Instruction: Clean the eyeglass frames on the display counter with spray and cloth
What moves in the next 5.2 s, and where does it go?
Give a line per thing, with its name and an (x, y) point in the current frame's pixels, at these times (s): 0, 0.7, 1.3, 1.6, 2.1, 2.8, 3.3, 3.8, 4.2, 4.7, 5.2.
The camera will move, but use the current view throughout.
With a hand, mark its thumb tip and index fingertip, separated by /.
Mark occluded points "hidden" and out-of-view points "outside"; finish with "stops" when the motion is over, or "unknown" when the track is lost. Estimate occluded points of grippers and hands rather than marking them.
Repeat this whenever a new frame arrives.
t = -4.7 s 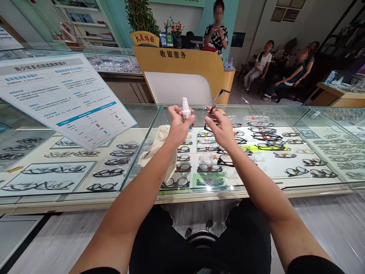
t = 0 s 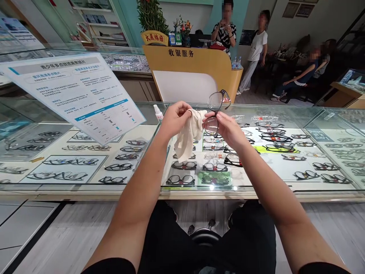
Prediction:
dark-framed eyeglasses: (214, 113) (232, 103) (238, 99) (243, 98) (242, 100) (224, 107) (225, 106) (222, 108) (223, 107) (216, 111) (204, 122)
cream cleaning cloth: (189, 131) (198, 135) (201, 126) (203, 123) (207, 131) (193, 122) (195, 124) (191, 121) (190, 124) (193, 120) (190, 116)
left hand: (191, 113)/(191, 113) (203, 127)/(199, 127) (193, 114)/(194, 117) (193, 109)/(188, 117) (200, 125)/(193, 134) (199, 111)/(199, 108) (199, 108)/(198, 111) (198, 107)/(193, 110) (200, 109)/(195, 110) (196, 105)/(186, 111) (195, 104)/(186, 109)
right hand: (215, 113)/(207, 118) (236, 99)/(225, 102) (243, 96)/(232, 98) (247, 93)/(235, 96) (246, 94)/(235, 97) (227, 103)/(217, 109) (228, 103)/(218, 107) (225, 104)/(215, 109) (226, 105)/(215, 109) (218, 111)/(209, 117) (202, 123)/(196, 127)

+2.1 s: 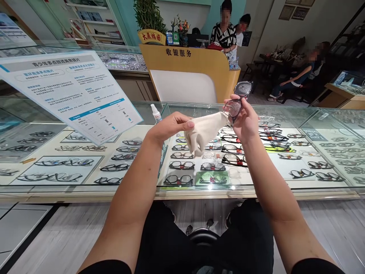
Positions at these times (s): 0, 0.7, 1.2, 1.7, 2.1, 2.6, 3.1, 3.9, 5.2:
dark-framed eyeglasses: (238, 100) (221, 106) (222, 106) (219, 107) (220, 107) (213, 111) (201, 122) (195, 127) (199, 124)
cream cleaning cloth: (204, 129) (191, 121) (194, 123) (189, 120) (189, 123) (191, 119) (188, 116) (185, 116) (181, 113)
left hand: (197, 124)/(190, 134) (196, 111)/(196, 108) (196, 107)/(195, 111) (195, 107)/(191, 110) (198, 109)/(192, 110) (194, 105)/(183, 111) (192, 104)/(183, 109) (185, 100)/(177, 110) (177, 96)/(168, 107)
right hand: (242, 94)/(232, 97) (224, 103)/(214, 109) (225, 102)/(215, 106) (222, 104)/(212, 109) (223, 105)/(213, 109) (215, 111)/(206, 116) (199, 123)/(193, 127) (195, 129)/(186, 133) (198, 125)/(190, 130)

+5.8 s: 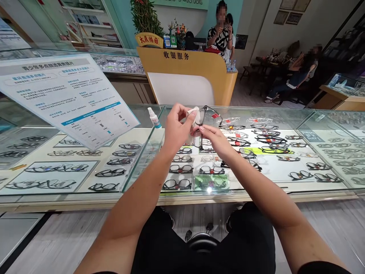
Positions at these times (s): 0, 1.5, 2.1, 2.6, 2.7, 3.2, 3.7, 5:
dark-framed eyeglasses: (201, 126) (203, 128) (207, 128) (206, 130) (207, 129) (204, 130) (206, 129) (218, 113)
cream cleaning cloth: (193, 121) (200, 117) (201, 118) (200, 124) (201, 122) (199, 123) (201, 119) (201, 124)
left hand: (199, 110)/(187, 117) (209, 120)/(200, 122) (206, 122)/(201, 120) (202, 111)/(199, 123) (201, 113)/(197, 123) (206, 114)/(201, 121) (210, 123)/(202, 122) (199, 109)/(204, 119)
right hand: (197, 126)/(192, 133) (201, 127)/(196, 137) (207, 126)/(203, 136) (204, 128)/(201, 141) (206, 127)/(203, 140) (202, 129)/(198, 141) (204, 127)/(202, 139) (220, 112)/(208, 117)

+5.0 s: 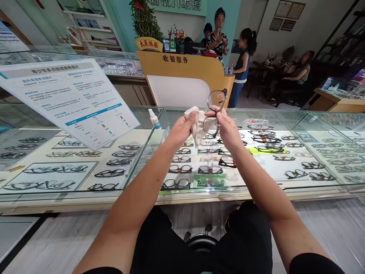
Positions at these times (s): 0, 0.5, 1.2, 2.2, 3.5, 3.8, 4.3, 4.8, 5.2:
cream cleaning cloth: (199, 124) (204, 132) (203, 132) (204, 132) (206, 128) (207, 132) (206, 132) (195, 123) (204, 131)
left hand: (197, 109)/(202, 119) (205, 116)/(204, 133) (212, 121)/(206, 129) (210, 117)/(205, 130) (216, 126)/(211, 122) (210, 121)/(209, 129) (208, 118)/(207, 127) (189, 102)/(195, 116) (206, 116)/(203, 132)
right hand: (216, 112)/(205, 118) (211, 116)/(200, 117) (208, 117)/(198, 123) (209, 115)/(196, 119) (211, 115)/(200, 117) (213, 114)/(203, 117) (210, 116)/(200, 119) (219, 108)/(211, 114) (213, 114)/(204, 117)

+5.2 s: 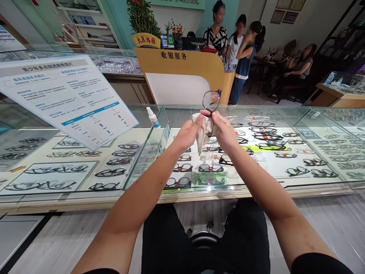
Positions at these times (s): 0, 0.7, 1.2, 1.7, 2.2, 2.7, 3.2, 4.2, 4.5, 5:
dark-framed eyeglasses: (210, 112) (209, 115) (212, 110) (214, 109) (214, 122) (209, 104) (211, 8) (212, 32) (213, 36) (214, 40)
cream cleaning cloth: (203, 129) (203, 130) (199, 125) (184, 129) (189, 122) (179, 106) (149, 35) (163, 45) (166, 51) (169, 54)
left hand: (205, 113)/(203, 130) (210, 118)/(206, 122) (200, 110)/(202, 118) (181, 100)/(182, 120) (210, 133)/(200, 103) (204, 114)/(186, 80) (199, 51)/outside (197, 65)/(175, 8) (204, 58)/(181, 9) (209, 69)/(182, 17)
right hand: (212, 112)/(203, 115) (207, 113)/(195, 114) (214, 109)/(203, 112) (216, 107)/(207, 115) (213, 121)/(212, 134) (223, 92)/(216, 98) (227, 57)/outside (230, 58)/(236, 35) (231, 63)/(233, 46) (230, 65)/(229, 59)

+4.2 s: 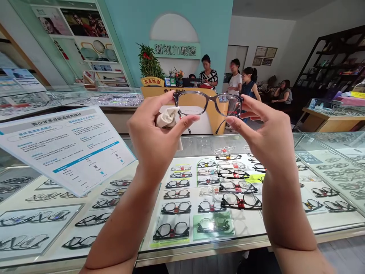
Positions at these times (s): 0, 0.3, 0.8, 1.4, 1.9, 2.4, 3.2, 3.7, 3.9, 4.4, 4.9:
dark-framed eyeglasses: (210, 102) (211, 104) (212, 106) (213, 104) (211, 105) (209, 107) (206, 99) (204, 99) (203, 98) (198, 100) (210, 102)
cream cleaning cloth: (168, 117) (170, 121) (173, 123) (170, 120) (170, 120) (168, 122) (169, 117) (174, 123) (174, 122) (169, 119) (177, 124)
left hand: (198, 131)/(179, 89) (204, 125)/(184, 91) (209, 132)/(185, 95) (199, 128)/(181, 98) (196, 127)/(180, 100) (203, 126)/(180, 101) (194, 118)/(177, 88) (193, 123)/(161, 84) (196, 119)/(162, 82) (193, 114)/(159, 77) (201, 119)/(168, 83)
right hand: (226, 118)/(230, 99) (227, 120)/(228, 105) (227, 123)/(225, 113) (228, 117)/(235, 99) (227, 122)/(229, 100) (223, 120)/(223, 109) (223, 116)/(232, 88) (218, 116)/(229, 79) (222, 115)/(229, 79) (234, 104)/(227, 88) (248, 97)/(236, 90)

